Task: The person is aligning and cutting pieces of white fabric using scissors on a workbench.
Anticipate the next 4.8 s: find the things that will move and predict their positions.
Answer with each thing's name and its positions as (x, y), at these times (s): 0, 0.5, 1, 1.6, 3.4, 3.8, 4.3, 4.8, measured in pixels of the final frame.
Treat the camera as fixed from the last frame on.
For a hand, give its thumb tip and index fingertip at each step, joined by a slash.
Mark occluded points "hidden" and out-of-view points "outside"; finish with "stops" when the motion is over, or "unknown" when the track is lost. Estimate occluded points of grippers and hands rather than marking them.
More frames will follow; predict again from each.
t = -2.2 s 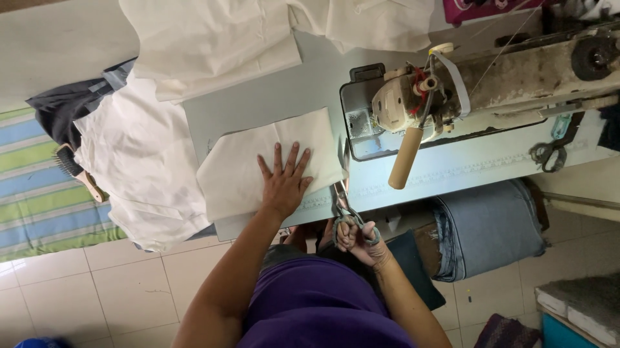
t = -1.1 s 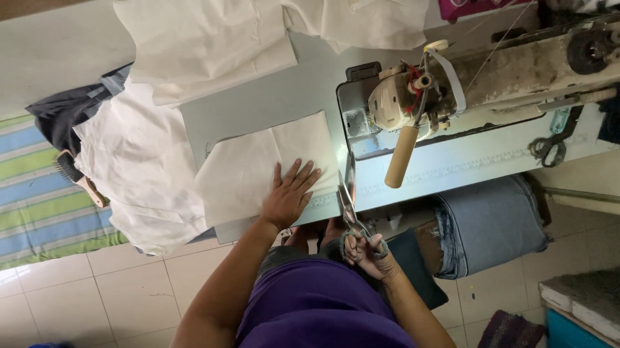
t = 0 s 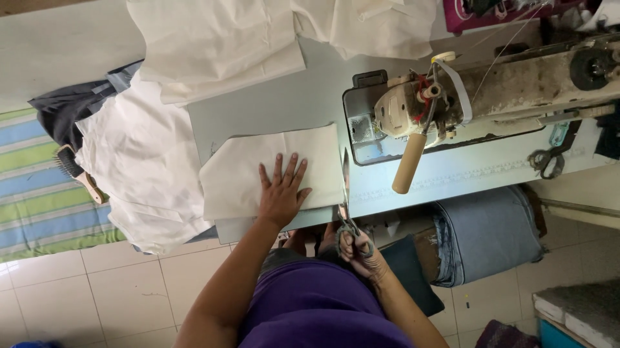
large grey-handled scissors: (348, 216) (348, 203) (360, 197) (480, 192) hidden (487, 138) stops
small folded white fabric piece: (273, 173) (276, 180) (265, 188) (168, 19) (222, 39) stops
long white fabric piece: (140, 162) (140, 162) (140, 162) (140, 162) (118, 198) (179, 164) (202, 188) (106, 197)
left hand: (311, 189)/(306, 161) (315, 200)/(311, 172) (300, 201)/(304, 177) (174, 39)/(177, 9) (159, 176)/(138, 153) (288, 217)/(293, 205) (108, 244)/(111, 217) outside
right hand: (367, 236)/(347, 241) (365, 220)/(346, 227) (370, 219)/(360, 220) (468, 217)/(469, 219) (312, 218)/(309, 210) (296, 217)/(296, 199) (327, 208)/(324, 207) (368, 153)/(362, 136)

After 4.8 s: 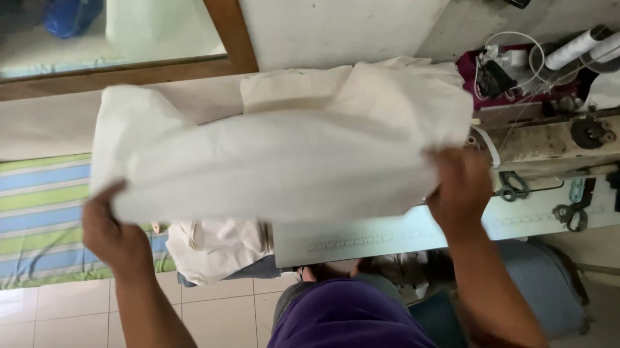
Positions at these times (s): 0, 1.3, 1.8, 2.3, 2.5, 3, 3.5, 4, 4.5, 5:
long white fabric piece: (281, 162) (371, 214) (375, 214) (386, 214) (387, 212) (381, 205) (382, 209) (386, 208) stops
left hand: (118, 227)/(120, 184) (279, 192)/(272, 183) (277, 201)/(267, 195) (277, 201)/(270, 195) (277, 200)/(270, 194) (271, 189)/(265, 183) (281, 193)/(269, 185) (279, 191)/(270, 182) (283, 191)/(272, 183) (277, 191)/(269, 183)
right hand: (431, 160)/(428, 147) (433, 233)/(435, 234) (444, 235)/(446, 225) (455, 196)/(462, 181) (447, 214)/(457, 205) (438, 191)/(437, 196) (446, 199)/(451, 200) (448, 197)/(448, 188) (445, 208)/(444, 189) (452, 210)/(446, 186)

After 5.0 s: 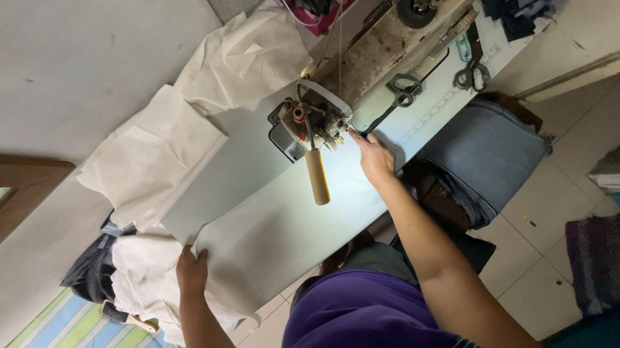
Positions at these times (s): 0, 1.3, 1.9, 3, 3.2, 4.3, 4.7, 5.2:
long white fabric piece: (289, 224) (290, 210) (302, 202) (300, 192) (297, 194) (296, 193) (294, 193) (251, 236)
left hand: (203, 250)/(194, 245) (282, 208)/(274, 187) (300, 204)/(294, 184) (248, 288)/(236, 295) (231, 288)/(232, 288) (224, 291)/(221, 285) (224, 252)/(196, 255) (127, 323)/(135, 322)
right hand: (370, 151)/(351, 131) (405, 160)/(408, 147) (319, 178)/(312, 163) (328, 180)/(324, 159) (327, 181)/(324, 159) (329, 178)/(324, 158) (329, 178)/(324, 157) (297, 208)/(288, 185)

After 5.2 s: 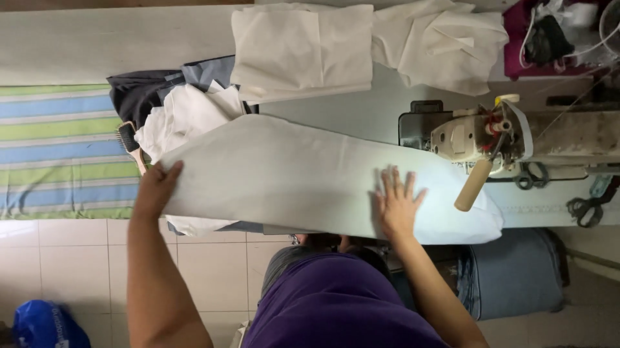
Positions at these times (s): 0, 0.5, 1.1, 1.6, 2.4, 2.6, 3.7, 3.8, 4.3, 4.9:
long white fabric piece: (325, 182) (313, 169) (347, 173) (346, 171) (347, 172) (348, 168) (334, 158) (335, 159) (345, 160) (343, 160)
left hand: (179, 162)/(178, 166) (191, 158)/(184, 162) (348, 243)/(359, 237) (329, 239)/(340, 230) (323, 253)/(329, 239) (280, 199)/(289, 182) (268, 196)/(275, 175) (268, 196)/(275, 175) (271, 200)/(278, 176) (274, 199)/(255, 196)
right hand: (374, 191)/(382, 169) (362, 170)/(366, 150) (367, 187)/(371, 180) (381, 207)/(400, 196) (382, 205)/(381, 200) (385, 198)/(385, 190) (376, 196)/(376, 182) stops

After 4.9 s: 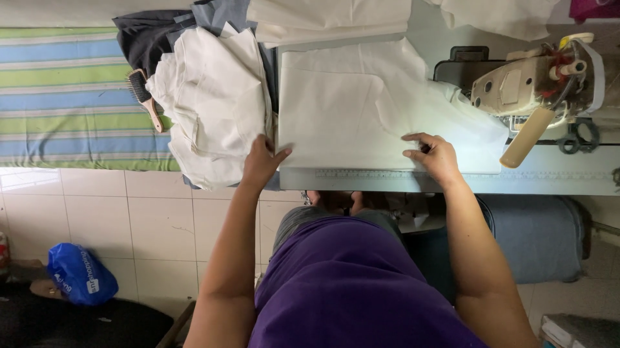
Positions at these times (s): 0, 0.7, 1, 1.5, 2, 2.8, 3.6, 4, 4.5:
large grey-handled scissors: (579, 134) (579, 134) (579, 134) (579, 134) (579, 134) (546, 149) (410, 226) (402, 212) (404, 200)
long white fabric piece: (368, 111) (362, 108) (357, 111) (367, 130) (365, 130) (364, 129) (348, 123) stops
left hand: (292, 152)/(272, 148) (283, 159)/(273, 158) (283, 159)/(271, 155) (323, 146)/(322, 121) (322, 147)/(319, 123) (340, 138)/(346, 114) (392, 137)/(398, 112) (392, 137)/(398, 113) (396, 125)/(402, 98)
right hand: (403, 153)/(405, 138) (403, 151)/(405, 135) (402, 154)/(404, 137) (339, 157)/(333, 139) (344, 162)/(343, 140) (524, 178)/(536, 170) (404, 259)/(402, 254) (392, 244)/(394, 246) (391, 229)/(394, 235)

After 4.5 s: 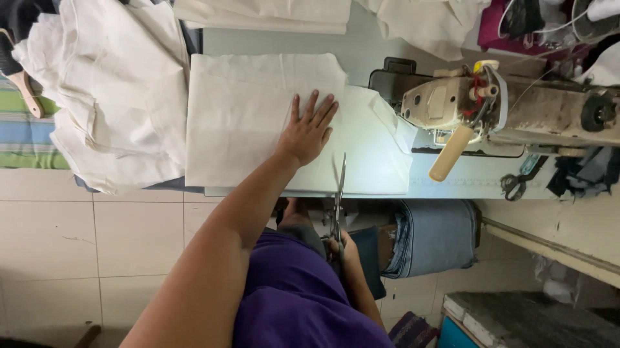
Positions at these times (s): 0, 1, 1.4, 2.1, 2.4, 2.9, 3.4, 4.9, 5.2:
large grey-handled scissors: (338, 208) (337, 165) (338, 147) (356, 153) (390, 214) (391, 224) (344, 207) (341, 211) (341, 217)
long white fabric piece: (281, 124) (270, 122) (266, 122) (265, 124) (269, 118) (269, 118) (319, 106) (323, 103) (322, 103)
white fabric offcut: hidden hidden hidden (382, 147) (376, 152) outside (405, 11) stops
left hand: (331, 131)/(337, 104) (327, 127)/(335, 103) (327, 127)/(333, 100) (335, 128)/(341, 103) (352, 127)/(359, 117) (347, 42)/(347, 9) (335, 131)/(350, 109) (339, 177)/(341, 136) (329, 155)/(326, 121)
right hand: (325, 238)/(327, 243) (323, 191)/(331, 205) (328, 171)/(332, 186) (338, 172)/(349, 183) (368, 238)/(381, 244) (369, 249)/(378, 256) (335, 240)/(346, 236) (328, 243)/(337, 250) (326, 251)/(339, 256)

